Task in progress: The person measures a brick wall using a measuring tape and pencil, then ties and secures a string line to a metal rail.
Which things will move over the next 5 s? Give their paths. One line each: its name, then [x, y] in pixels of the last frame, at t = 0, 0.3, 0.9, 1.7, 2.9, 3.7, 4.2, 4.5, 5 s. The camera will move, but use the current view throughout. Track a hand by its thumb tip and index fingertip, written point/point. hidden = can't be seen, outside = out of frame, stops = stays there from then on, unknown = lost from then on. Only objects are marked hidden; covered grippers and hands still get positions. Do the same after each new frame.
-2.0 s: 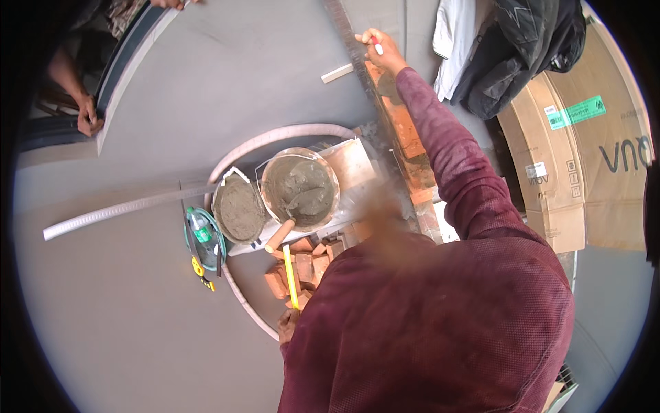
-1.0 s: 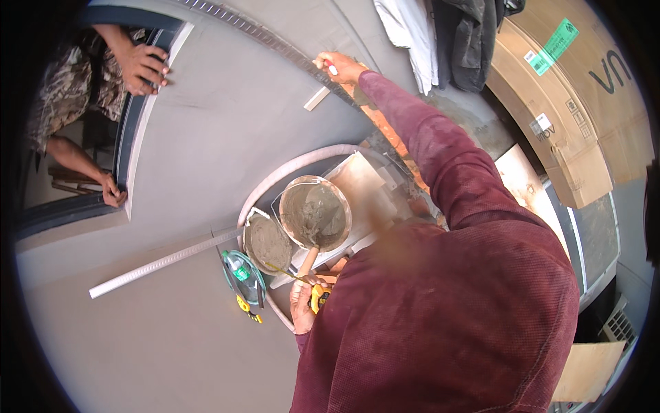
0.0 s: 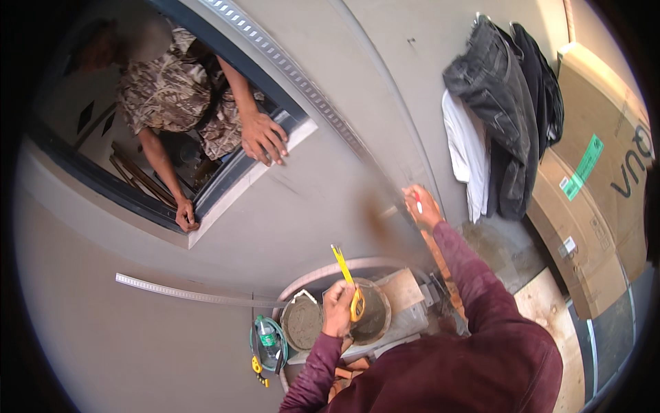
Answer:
yellow tape measure: [354, 297] [315, 123] [269, 15] [267, 12] [268, 15] [352, 214] outside outside outside
red pen with white cap: [418, 203] [446, 187] [456, 125] outside outside [450, 125] [367, 361] [349, 373] outside
left hand: [354, 284]/[359, 287] [301, 111]/[309, 111] [279, 30]/[287, 31] [282, 27]/[288, 32] [277, 34]/[286, 32] [343, 238]/[353, 239] outside outside outside
right hand: [411, 196]/[410, 195] [430, 181]/[429, 177] [433, 117]/[431, 114] outside outside [417, 92]/[389, 89] [360, 372]/[363, 371] [349, 385]/[355, 383] outside

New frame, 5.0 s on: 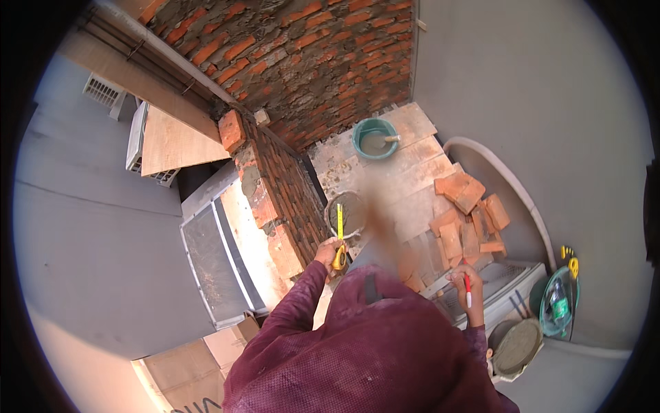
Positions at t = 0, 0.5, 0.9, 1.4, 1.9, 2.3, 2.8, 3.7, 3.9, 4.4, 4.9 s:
yellow tape measure: [340, 248] [392, 196] [373, 185] [366, 175] [319, 183] [283, 212] [311, 187] [266, 166] [232, 164] [190, 75] [202, 82]
red pen with white cap: [467, 288] [427, 171] [398, 151] [340, 96] [327, 89] [334, 124] [301, 112] [313, 86] [310, 110] [335, 123] [376, 142]
left hand: [341, 242]/[343, 244] [370, 199]/[368, 201] [364, 198]/[365, 201] [376, 205]/[377, 207] [320, 258]/[317, 259] [253, 263]/[251, 264] [314, 237]/[317, 240] [238, 249]/[237, 250] [171, 213]/[170, 212] [152, 62]/[155, 60] [164, 60]/[167, 59]
right hand: [455, 273]/[455, 274] [411, 171]/[413, 163] [386, 163]/[388, 159] [338, 115]/[340, 112] [317, 105]/[317, 103] [318, 135]/[320, 135] [298, 127]/[298, 126] [296, 95]/[298, 93] [294, 114]/[296, 114] [322, 122]/[323, 125] [366, 139]/[364, 142]

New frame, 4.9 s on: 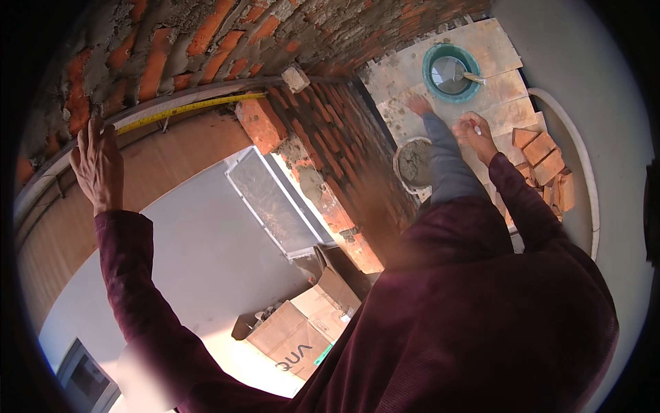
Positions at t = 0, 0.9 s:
red pen with white cap: [475, 127] [473, 111]
left hand: [104, 142]/[106, 131] [120, 128]/[123, 117]
right hand: [462, 121]/[459, 120] [459, 105]/[455, 104]

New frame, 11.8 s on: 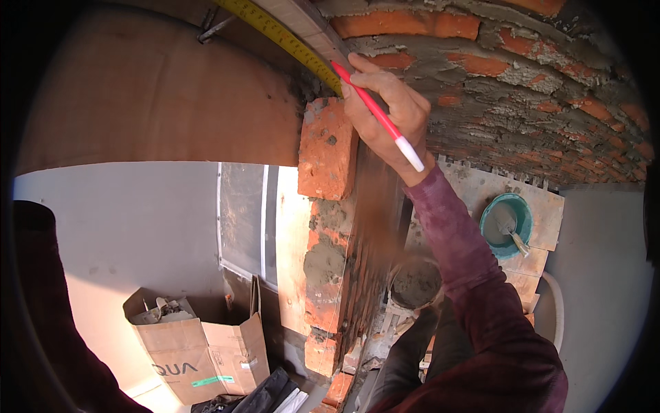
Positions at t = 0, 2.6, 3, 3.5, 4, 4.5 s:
yellow tape measure: hidden hidden outside outside [333, 73] [358, 22]
red pen with white cap: [377, 115] [566, 275] [605, 340] hidden hidden hidden
right hand: [349, 88]/[357, 75] [548, 259]/[543, 242] [572, 337]/[616, 290] unknown

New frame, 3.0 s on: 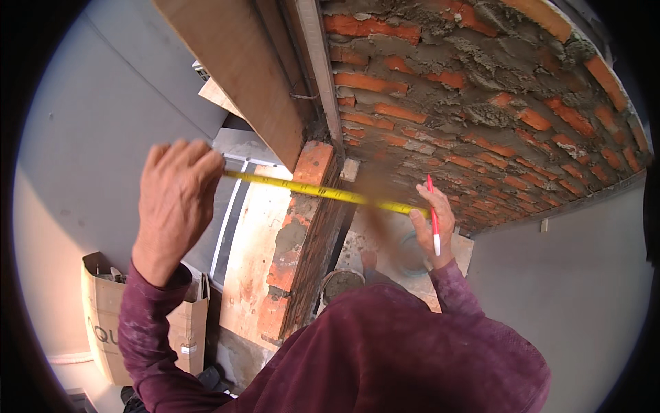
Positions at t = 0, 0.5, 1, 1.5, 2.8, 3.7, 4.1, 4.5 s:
yellow tape measure: [309, 190] [331, 270] [339, 135] [349, 111] [336, 112] [351, 101] stops
red pen with white cap: [433, 216] [411, 259] [358, 119] [374, 104] [343, 91] [307, 78] [317, 86] [321, 89]
left hand: [217, 168]/[213, 172] [305, 277]/[307, 272] [329, 166]/[333, 164] [341, 135]/[343, 132] [341, 122]/[342, 124] stops
right hand: [412, 211]/[422, 192] [394, 253]/[393, 246] [340, 114]/[321, 106] [362, 100]/[348, 97] [343, 91]/[327, 91] [310, 94]/[311, 88] [319, 99]/[317, 94] [321, 101]/[320, 97]

